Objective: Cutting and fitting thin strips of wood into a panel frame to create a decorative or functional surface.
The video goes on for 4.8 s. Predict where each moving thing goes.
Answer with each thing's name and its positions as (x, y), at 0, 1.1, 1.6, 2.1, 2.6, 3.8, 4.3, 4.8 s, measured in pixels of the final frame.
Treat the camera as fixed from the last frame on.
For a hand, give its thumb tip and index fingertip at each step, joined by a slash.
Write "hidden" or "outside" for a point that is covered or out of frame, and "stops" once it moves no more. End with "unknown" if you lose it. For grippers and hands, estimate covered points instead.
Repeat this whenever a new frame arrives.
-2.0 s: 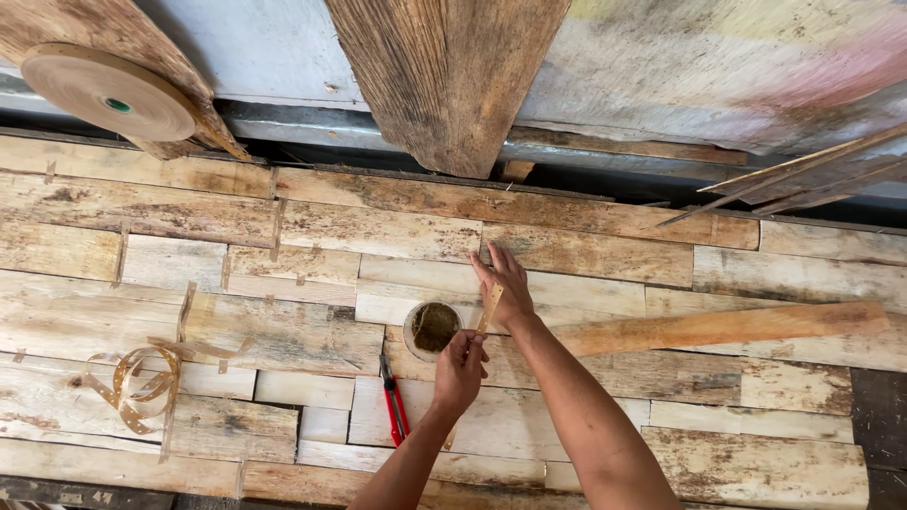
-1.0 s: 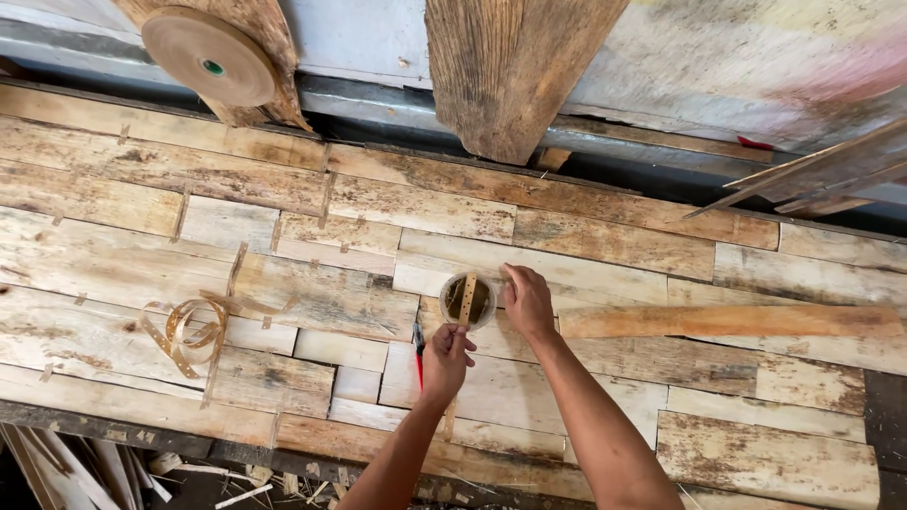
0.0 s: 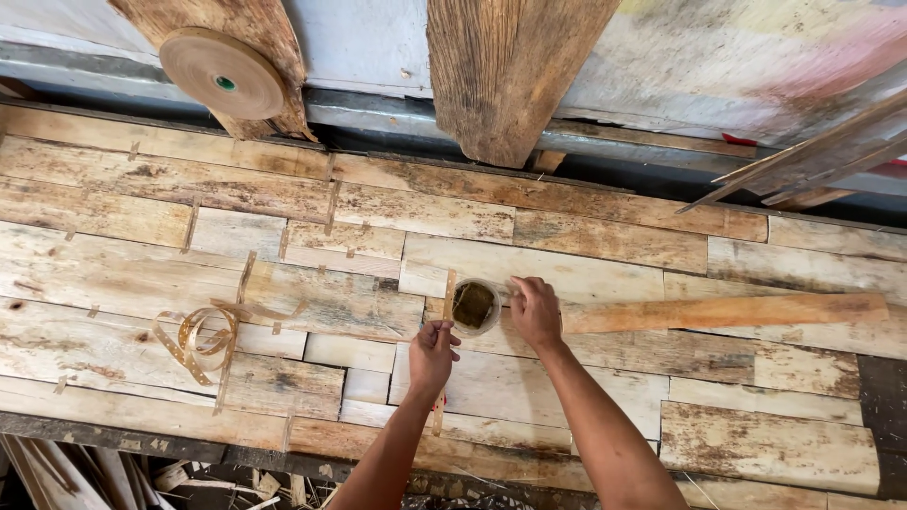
perforated brown paper tape strip: (448, 312) (477, 325) (479, 326) (478, 324) (474, 321) (480, 319) (472, 334) (458, 356)
plastic cup with a dark sponge: (473, 306) (473, 325) (477, 324) (476, 322) (476, 320) (476, 320) (475, 326) (474, 330)
left hand: (448, 324)/(454, 326) (467, 341)/(458, 354) (473, 342)/(460, 353) (473, 340)/(456, 352) (470, 345)/(458, 354) (475, 342)/(462, 353) (463, 357)/(451, 374) (440, 377)/(427, 397)
right hand: (516, 294)/(513, 279) (482, 324)/(510, 309) (475, 331)/(504, 317) (470, 331)/(509, 314) (466, 333)/(513, 308) (467, 333)/(512, 312) (469, 329)/(506, 317) (476, 331)/(504, 319)

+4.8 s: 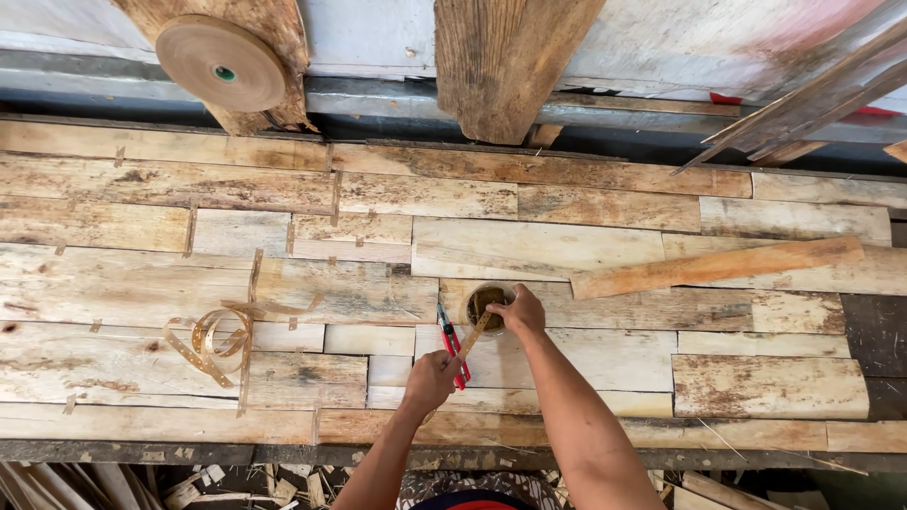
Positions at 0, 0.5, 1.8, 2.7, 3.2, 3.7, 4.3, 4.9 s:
perforated brown paper tape strip: (473, 334) (466, 328) (444, 318) (506, 326) (505, 318) (512, 303) (519, 276) (517, 281)
plastic cup with a dark sponge: (488, 307) (494, 298) (410, 299) stops
left hand: (462, 356)/(451, 377) (451, 359)/(446, 379) (457, 348)/(460, 355) (509, 347)/(507, 356) (507, 336)/(505, 344) (511, 325)/(506, 334) (520, 297)/(514, 305) (524, 297)/(519, 306)
right hand: (486, 309)/(512, 294) (499, 293)/(517, 293) (469, 282)/(459, 283) (513, 282)/(507, 286) (531, 274)/(521, 281) (530, 257)/(527, 261) (536, 225)/(535, 229) (522, 243)/(521, 245)

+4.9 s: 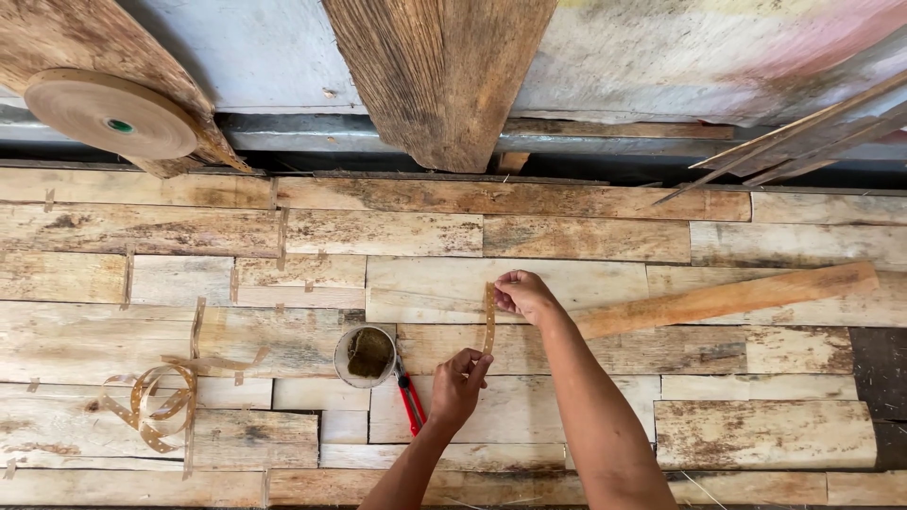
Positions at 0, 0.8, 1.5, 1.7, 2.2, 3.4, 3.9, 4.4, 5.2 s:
perforated brown paper tape strip: (489, 330) (487, 311) (491, 268) (491, 266) (488, 269) (489, 271) stops
left hand: (490, 357)/(486, 365) (486, 345)/(484, 354) (493, 289)/(499, 303) (494, 284)/(501, 299) (488, 286)/(496, 299) (489, 286)/(495, 298) (490, 286)/(496, 297) (489, 283)/(494, 296) (487, 290)/(491, 304)
right hand: (498, 282)/(497, 283) (494, 260)/(493, 266) (493, 208)/(495, 209) (495, 205)/(497, 208) (498, 206)/(497, 209) (494, 206)/(495, 206) (494, 206)/(501, 199) (486, 216)/(499, 199) (485, 218)/(499, 198)

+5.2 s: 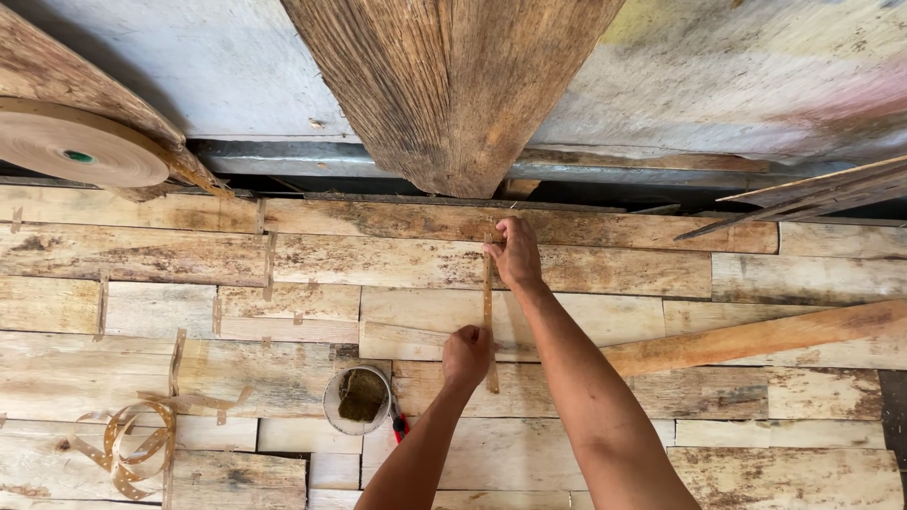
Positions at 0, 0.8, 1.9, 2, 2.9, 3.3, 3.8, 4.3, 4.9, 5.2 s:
left hand: (484, 328)/(488, 342) (477, 319)/(470, 323) (484, 311)/(472, 273) (483, 311)/(471, 273) (473, 294)/(484, 249) (463, 295)/(485, 254) (456, 303)/(484, 271) (453, 305)/(477, 290) (470, 316)/(464, 275) (468, 314)/(462, 274)

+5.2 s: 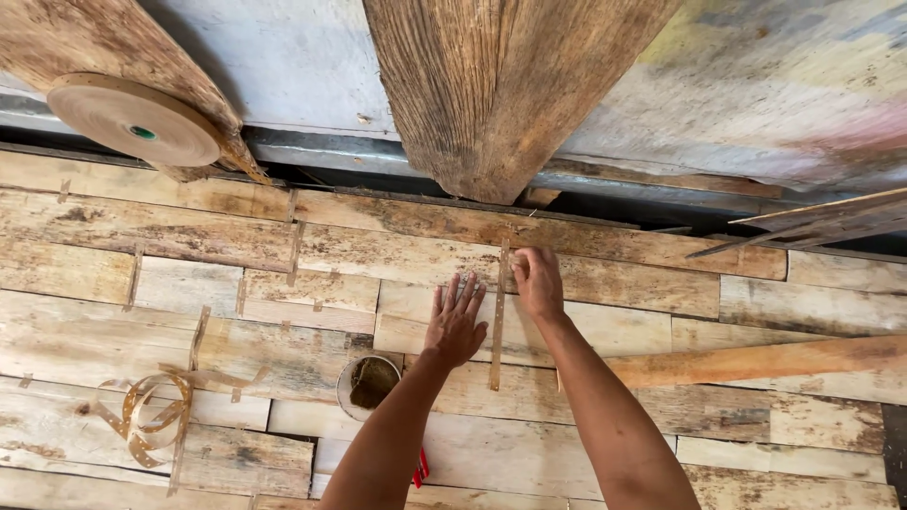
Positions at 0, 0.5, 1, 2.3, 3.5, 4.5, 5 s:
perforated brown paper tape strip: (499, 316) (499, 317) (501, 315) (502, 314) (503, 319) (486, 353) (478, 372)
left hand: (483, 324)/(481, 285) (485, 323)/(481, 284) (487, 322)/(483, 281) (489, 319)/(485, 279) (487, 322)/(484, 286) (554, 395)/(548, 396) (479, 404)/(475, 408)
right hand: (515, 265)/(519, 253) (519, 252)/(529, 261) (498, 287)/(525, 266) (507, 239)/(534, 261) (498, 301)/(524, 262) (495, 305)/(518, 266) (501, 313)/(515, 285)

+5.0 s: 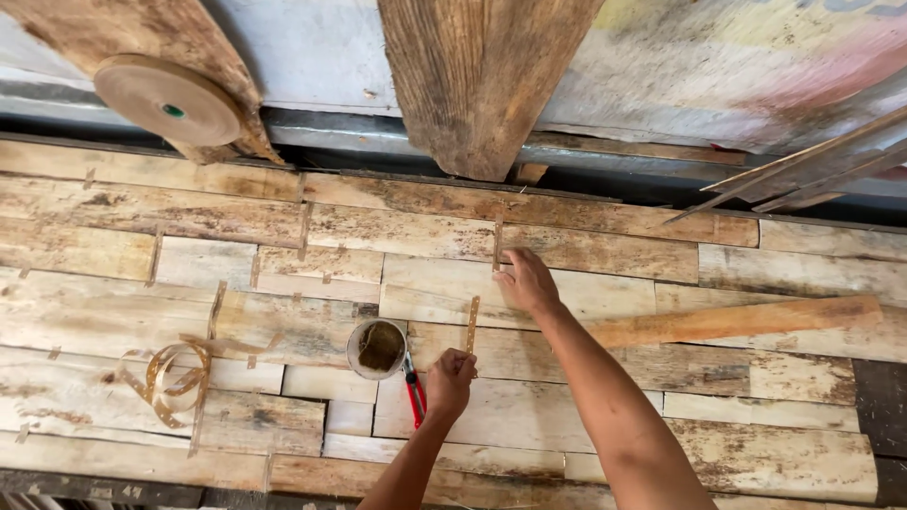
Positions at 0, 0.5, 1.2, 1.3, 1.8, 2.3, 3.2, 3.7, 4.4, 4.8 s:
perforated brown paper tape strip: (472, 329) (452, 342) (445, 350) (444, 351) (394, 358) (357, 367) (437, 355) (475, 314) (484, 296) (485, 297)
plastic cup with a dark sponge: (377, 348) (377, 348) (377, 348) (377, 348) (377, 348) (381, 349) (472, 300) stops
long thin pale wood strip: (503, 310) (502, 308) (476, 318) (486, 314) (600, 361) stops
left hand: (473, 357)/(470, 362) (455, 368)/(454, 375) (448, 376)/(449, 379) (445, 376)/(447, 380) (398, 389)/(403, 393) (362, 390)/(369, 389) (440, 356)/(440, 356) (458, 327)/(451, 326) (455, 311)/(444, 305) (459, 304)/(446, 304)
right hand: (493, 276)/(506, 250) (493, 314)/(494, 308) (458, 325)/(430, 309) (461, 315)/(446, 296) (548, 338)/(550, 318) (403, 349)/(411, 336) (446, 353)/(444, 352) (484, 310)/(491, 309) (468, 302)/(495, 300) (464, 301)/(497, 297)

